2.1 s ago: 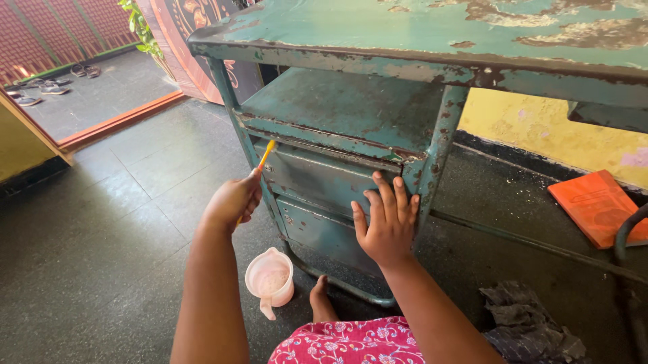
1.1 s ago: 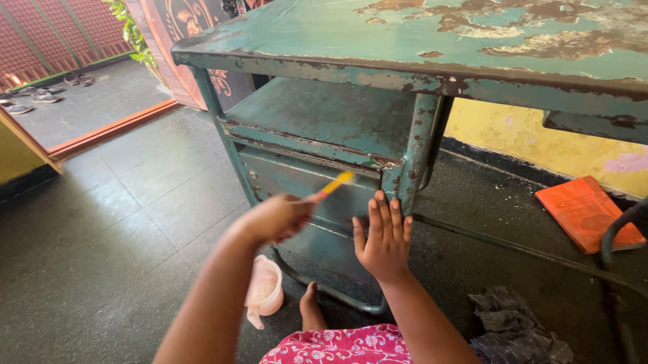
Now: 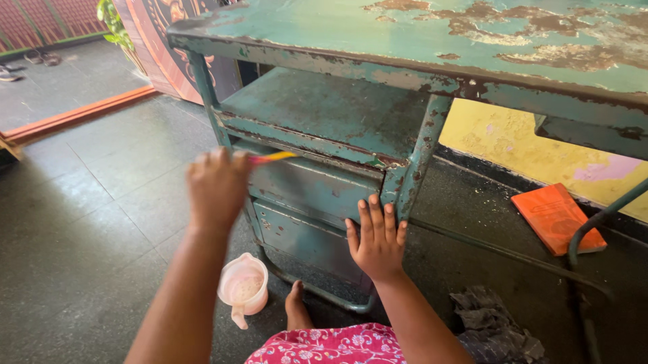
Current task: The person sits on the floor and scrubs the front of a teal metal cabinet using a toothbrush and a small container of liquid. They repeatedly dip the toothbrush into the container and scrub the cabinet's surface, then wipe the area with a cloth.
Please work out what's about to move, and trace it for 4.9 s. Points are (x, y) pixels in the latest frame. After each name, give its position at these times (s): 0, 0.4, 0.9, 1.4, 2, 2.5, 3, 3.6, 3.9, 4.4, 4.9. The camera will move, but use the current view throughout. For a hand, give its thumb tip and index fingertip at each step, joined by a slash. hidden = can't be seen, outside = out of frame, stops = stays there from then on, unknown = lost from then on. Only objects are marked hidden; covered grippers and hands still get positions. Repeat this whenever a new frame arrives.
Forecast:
yellow and pink toothbrush: (260, 160) (334, 186) (247, 171) (239, 168) (322, 203) (279, 195) (294, 236) (247, 272) (248, 271) (251, 270) (259, 175)
left hand: (243, 165)/(237, 163) (304, 187)/(301, 176) (246, 187)/(244, 196) (234, 171)/(233, 203) (315, 212)/(319, 233) (289, 208)/(301, 225) (296, 243)/(312, 245) (234, 292)/(239, 289) (240, 304)/(218, 306) (246, 300)/(233, 300) (249, 303)/(223, 299)
right hand: (349, 222)/(365, 200) (349, 221)/(362, 200) (344, 222)/(357, 200) (346, 225)/(359, 203) (344, 230)/(357, 206) (348, 238)/(359, 213) (333, 244)/(339, 226) (257, 280)/(257, 277) (240, 281)/(243, 277) (258, 272)/(257, 268) (279, 198)/(268, 184)

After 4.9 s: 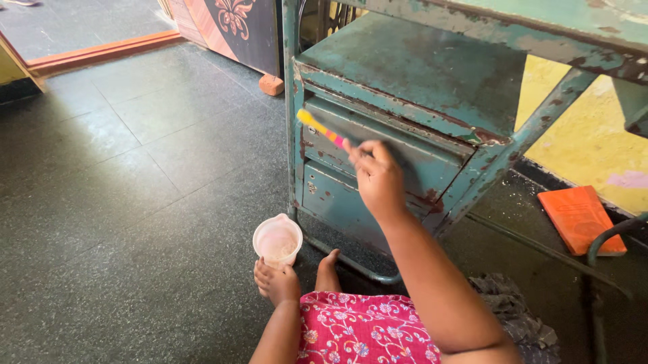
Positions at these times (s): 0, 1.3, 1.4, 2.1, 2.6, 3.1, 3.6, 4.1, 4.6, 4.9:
yellow and pink toothbrush: (334, 138) (347, 121) (361, 128) (376, 157) (374, 161) (377, 164) (379, 165) (383, 170) (390, 165) (372, 153)
left hand: (284, 265)/(259, 258) (311, 99)/(329, 69) (313, 88)/(317, 66) (300, 5)/(293, 20) (302, 16)/(297, 26) (301, 22)/(296, 26) (297, 27)/(291, 35) (297, 34)/(291, 36) (297, 27)/(288, 32) (293, 23)/(280, 26)
right hand: (352, 164)/(343, 148) (374, 155)/(355, 124) (388, 158)/(368, 131) (408, 178)/(390, 156) (408, 181)/(394, 158) (413, 179)/(399, 161) (417, 177)/(404, 163) (418, 184)/(407, 167) (420, 184)/(411, 162) (380, 177)/(385, 152)

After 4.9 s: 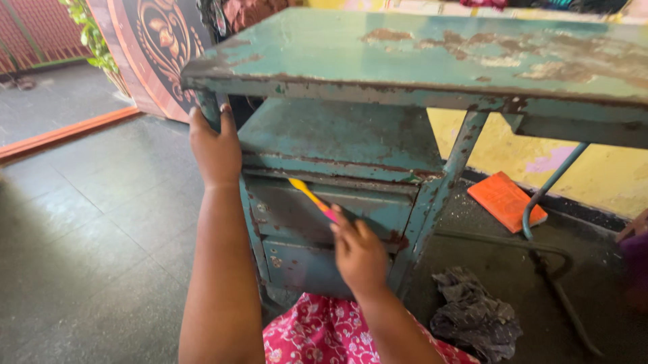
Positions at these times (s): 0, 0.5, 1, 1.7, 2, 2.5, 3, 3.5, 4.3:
yellow and pink toothbrush: (324, 208) (334, 235) (320, 241) (371, 241) (367, 239) (328, 231) (410, 237) (377, 214) (364, 205)
left hand: (225, 106)/(213, 110) (215, 118)/(198, 115) (269, 216)/(232, 204) (276, 216)/(236, 203) (275, 220)/(238, 205) (336, 240)/(330, 243) (401, 242)/(396, 243) (383, 223)/(381, 233) (369, 218)/(368, 226)
right hand: (336, 229)/(336, 206) (325, 249)/(324, 248) (324, 257)/(322, 254) (351, 252)/(344, 250) (350, 252)/(341, 250) (328, 261)/(325, 254) (419, 253)/(427, 226) (415, 255)/(423, 228) (419, 257)/(433, 230)

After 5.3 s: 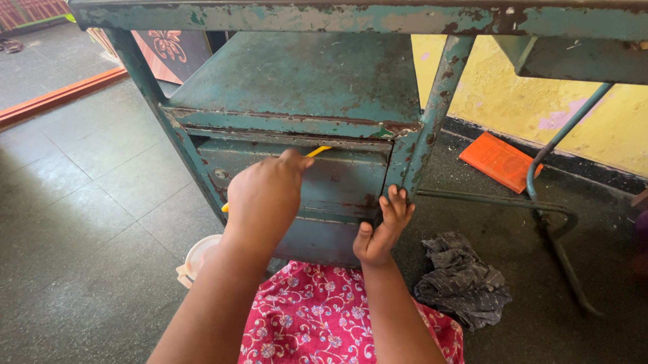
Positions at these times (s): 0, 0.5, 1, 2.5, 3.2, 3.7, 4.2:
yellow and pink toothbrush: (307, 157) (300, 170) (298, 176) (333, 207) (205, 233) (202, 251) (203, 271)
left hand: (308, 165)/(299, 168) (293, 181)/(293, 182) (298, 186)/(302, 196) (327, 216)/(326, 216) (199, 224)/(211, 253) (171, 281)/(180, 275) (204, 285)/(201, 289)
right hand: (367, 225)/(384, 197) (366, 226)/(380, 199) (363, 219)/(379, 198) (359, 220)/(375, 199) (240, 262)/(247, 244) (212, 254)/(214, 248) (207, 265)/(211, 262)

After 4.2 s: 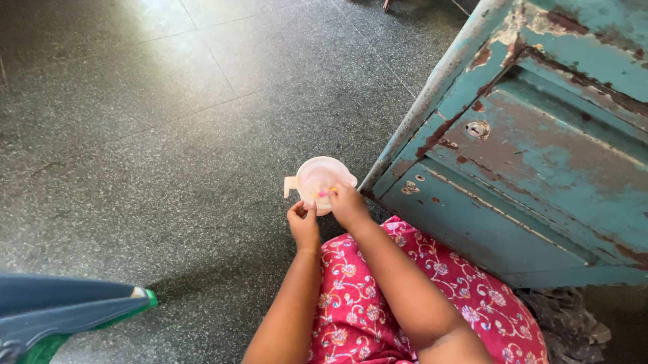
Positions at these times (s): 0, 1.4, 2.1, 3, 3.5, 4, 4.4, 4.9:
yellow and pink toothbrush: (324, 193) (403, 185) (588, 207) outside outside outside (600, 279) (611, 298)
left hand: (312, 203)/(304, 202) (403, 190)/(407, 166) (570, 229)/(585, 226) (633, 292)/(637, 291) outside (624, 305)/(624, 302) (576, 281)/(585, 278) (583, 298)/(588, 294)
right hand: (331, 190)/(334, 188) (442, 201)/(421, 199) outside outside outside outside outside outside

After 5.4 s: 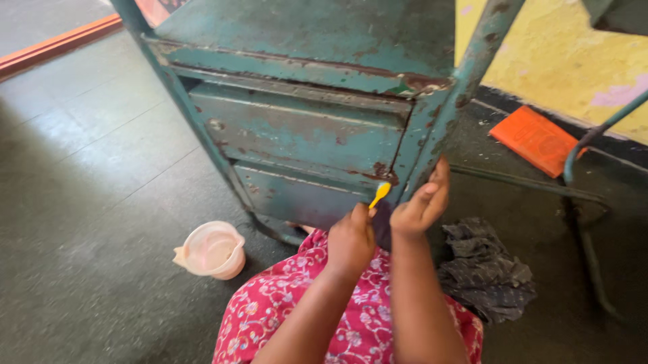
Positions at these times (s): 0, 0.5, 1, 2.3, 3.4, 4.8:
yellow and pink toothbrush: (373, 204) (323, 190) (237, 164) (333, 188) (222, 146) (258, 179)
left hand: (362, 213)/(359, 211) (317, 199)/(320, 196) (243, 169)/(253, 174) (323, 196)/(325, 193) (229, 149)/(239, 159) (244, 179)/(265, 181)
right hand: (434, 189)/(438, 151) (438, 189)/(442, 152) (441, 189)/(440, 150) (437, 185)/(440, 150) (433, 186)/(438, 153) (285, 211)/(281, 196)

